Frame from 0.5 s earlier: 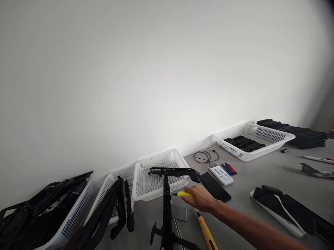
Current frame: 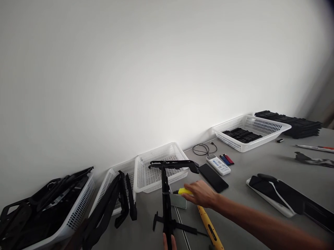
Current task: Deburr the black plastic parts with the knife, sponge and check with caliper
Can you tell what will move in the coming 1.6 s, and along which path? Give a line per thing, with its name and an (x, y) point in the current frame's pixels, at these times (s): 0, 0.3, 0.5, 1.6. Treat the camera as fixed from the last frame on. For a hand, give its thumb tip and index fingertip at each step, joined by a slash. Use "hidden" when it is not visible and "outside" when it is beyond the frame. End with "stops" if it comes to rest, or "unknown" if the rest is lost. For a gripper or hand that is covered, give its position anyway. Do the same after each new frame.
yellow utility knife: (185, 192) (186, 197) (187, 202) (191, 239)
right hand: (182, 195)/(187, 195) (183, 204)/(189, 204) (184, 208)/(190, 207) (188, 243)/(194, 239)

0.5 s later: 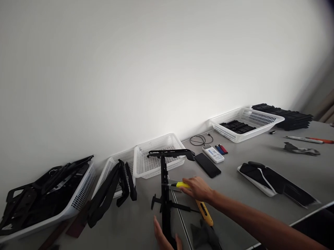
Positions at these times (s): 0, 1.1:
yellow utility knife: (183, 185) (184, 215)
right hand: (180, 191)/(185, 190) (181, 218)/(187, 215)

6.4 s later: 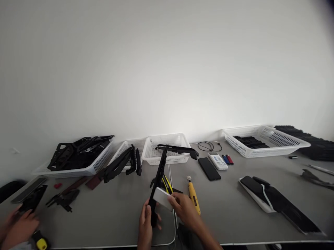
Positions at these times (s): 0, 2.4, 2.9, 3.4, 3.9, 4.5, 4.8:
long black plastic part: (158, 182) (154, 186) (150, 187) (158, 162) (155, 160) (158, 153) (160, 151)
white sanding sponge: (163, 199) (205, 208) (204, 202) (182, 181) (173, 185) (172, 178) (171, 175)
left hand: (150, 205)/(152, 199) (144, 203)/(146, 198) (144, 201)/(143, 200) (153, 182)/(163, 186) (153, 178)/(163, 178) (159, 171)/(166, 171) (160, 171)/(166, 170)
right hand: (170, 199)/(175, 211) (209, 209)/(206, 209) (209, 201)/(209, 206) (190, 181)/(187, 179) (177, 181)/(177, 184) (176, 173)/(175, 176) (174, 170)/(172, 174)

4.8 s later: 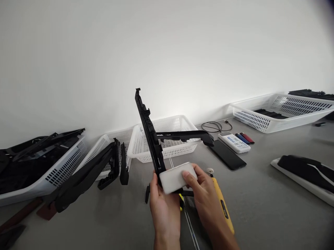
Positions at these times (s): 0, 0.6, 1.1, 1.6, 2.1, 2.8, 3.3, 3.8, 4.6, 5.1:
long black plastic part: (152, 140) (159, 135) (163, 131) (166, 136) (157, 140) (156, 140) (172, 145) (166, 140) (168, 152) (164, 164)
white sanding sponge: (178, 178) (177, 172) (171, 172) (174, 170) (176, 176) (177, 171) (187, 172) (189, 165) (193, 171) (199, 167)
left hand: (156, 172)/(166, 169) (156, 173)/(163, 164) (157, 176)/(164, 164) (161, 178)/(168, 171) (158, 177)/(165, 168) (154, 175)/(163, 166) (161, 172)/(167, 170) (163, 172)/(170, 169) (168, 177)/(172, 167) (160, 178)/(173, 174)
right hand: (183, 169)/(178, 174) (185, 163)/(182, 174) (182, 165)/(178, 171) (178, 167)/(174, 175) (180, 169)/(181, 180) (185, 165)/(182, 179) (191, 162)/(184, 168) (197, 159)/(189, 160) (196, 162)/(190, 163) (196, 160)/(190, 163)

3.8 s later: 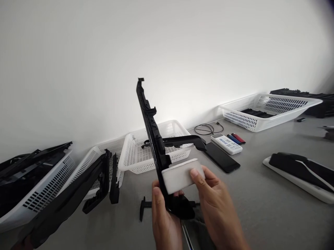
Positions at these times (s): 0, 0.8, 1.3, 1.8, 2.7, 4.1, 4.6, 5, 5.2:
long black plastic part: (158, 149) (160, 163) (157, 175) (162, 175) (173, 174) (190, 200) (187, 209) (183, 200) (188, 195)
white sanding sponge: (183, 176) (186, 183) (192, 178) (191, 174) (196, 172) (189, 181) (190, 188) (194, 180) (209, 175)
left hand: (156, 186)/(164, 181) (161, 192)/(167, 178) (152, 193)/(168, 186) unknown
right hand: (189, 170)/(183, 169) (188, 173)/(184, 174) (188, 171)/(183, 174) (190, 170)/(185, 170) (195, 169)/(193, 171) (189, 172)/(189, 178) (189, 175)/(190, 181) (197, 174)/(194, 172) (208, 167)/(206, 172)

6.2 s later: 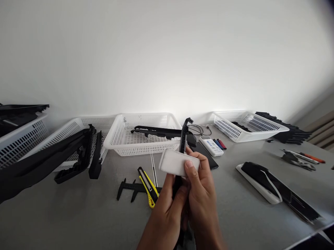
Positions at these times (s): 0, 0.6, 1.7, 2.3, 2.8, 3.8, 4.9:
long black plastic part: (178, 183) (168, 187) (174, 182) (172, 180) (176, 193) (172, 193) (181, 195)
white sanding sponge: (179, 164) (171, 169) (180, 163) (193, 158) (184, 170) (173, 173) (191, 167)
left hand: (184, 180)/(178, 163) (174, 176)/(172, 164) (176, 180)/(174, 162) (177, 177)/(169, 166) (184, 188)/(177, 169) (178, 184)/(178, 172) (189, 203)/(186, 174)
right hand: (191, 158)/(190, 159) (172, 171)/(167, 163) (178, 167)/(180, 159) (189, 162)/(194, 153) (191, 162)/(195, 156) (175, 164)/(175, 154) (193, 159)/(194, 161)

